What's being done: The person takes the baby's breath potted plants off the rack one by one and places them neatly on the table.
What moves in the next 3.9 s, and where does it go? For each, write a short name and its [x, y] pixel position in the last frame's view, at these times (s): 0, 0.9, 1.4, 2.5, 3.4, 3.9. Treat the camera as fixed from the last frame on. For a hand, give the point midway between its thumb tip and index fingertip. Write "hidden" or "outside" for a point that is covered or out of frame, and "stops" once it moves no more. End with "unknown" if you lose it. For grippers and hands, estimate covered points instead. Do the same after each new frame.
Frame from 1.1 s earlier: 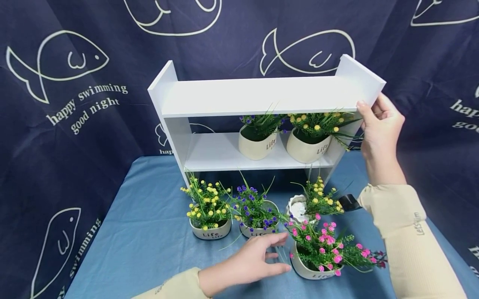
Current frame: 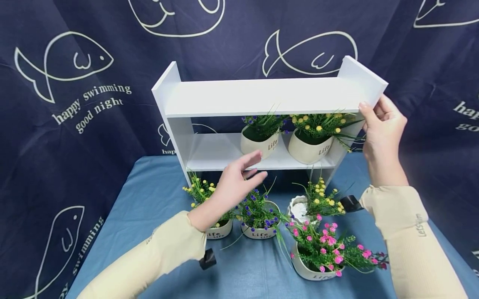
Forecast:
left hand: [268, 162] [257, 140] [256, 135] [262, 133] stops

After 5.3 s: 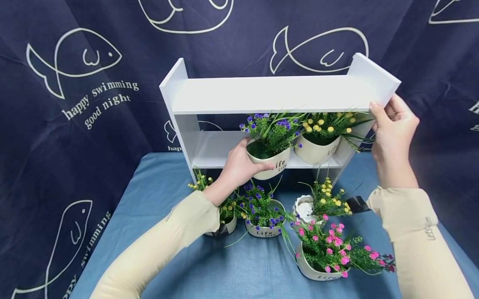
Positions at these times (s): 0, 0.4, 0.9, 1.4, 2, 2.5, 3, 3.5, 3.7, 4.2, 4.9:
purple baby's breath in cream pot: [269, 150] [264, 151] [260, 154] [258, 159] [258, 166] [262, 174] [269, 194] [277, 217] [276, 225] [274, 239] [271, 257]
left hand: [266, 149] [260, 151] [255, 155] [254, 160] [251, 169] [257, 183] [262, 202] [267, 224] [262, 230] [260, 245] [259, 263]

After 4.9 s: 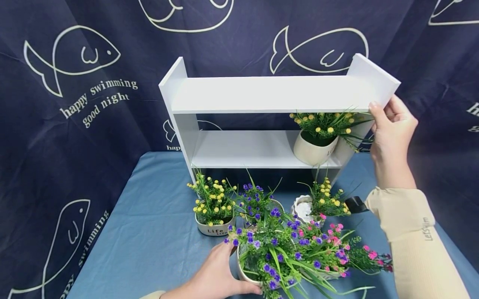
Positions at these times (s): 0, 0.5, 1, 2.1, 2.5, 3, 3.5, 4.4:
purple baby's breath in cream pot: [269, 257] [265, 263] [263, 265] [263, 258] [262, 256] [263, 252] [266, 249] [266, 248]
left hand: [257, 263] [248, 271] [250, 274] [255, 262] [256, 262] [251, 258] [252, 252] [253, 250]

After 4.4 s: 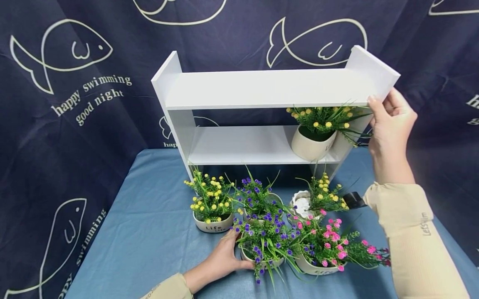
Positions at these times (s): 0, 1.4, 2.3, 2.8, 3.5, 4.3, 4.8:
left hand: [252, 247] [252, 248] [253, 247] [254, 234] [263, 219] [283, 165] [296, 148]

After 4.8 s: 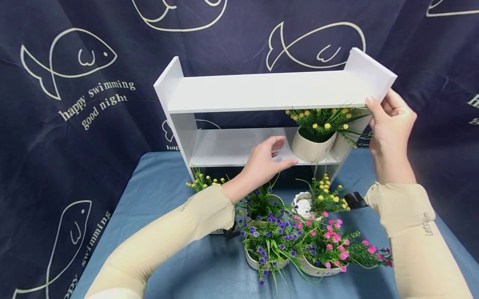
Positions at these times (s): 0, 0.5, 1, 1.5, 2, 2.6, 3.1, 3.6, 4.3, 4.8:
yellow baby's breath in cream pot: [315, 134] [315, 134] [316, 134] [318, 133] [317, 134] [317, 134] [316, 134] [312, 137] [307, 141] [304, 148]
left hand: [296, 149] [305, 144] [313, 139] [317, 136] [318, 135] [319, 135] [320, 135] [314, 139] [304, 143] [299, 151]

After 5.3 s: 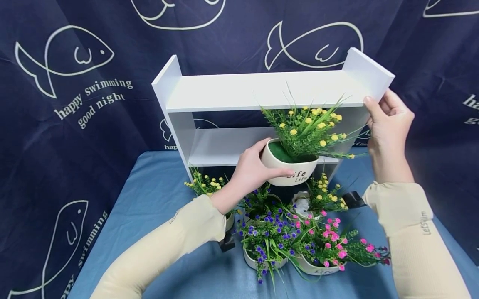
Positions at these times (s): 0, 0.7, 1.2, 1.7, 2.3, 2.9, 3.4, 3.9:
yellow baby's breath in cream pot: [293, 150] [272, 153] [259, 158] [247, 163] [238, 174] [227, 184] [218, 198] [208, 207]
left hand: [286, 153] [265, 157] [250, 164] [236, 171] [230, 184] [218, 193] [209, 204] [198, 213]

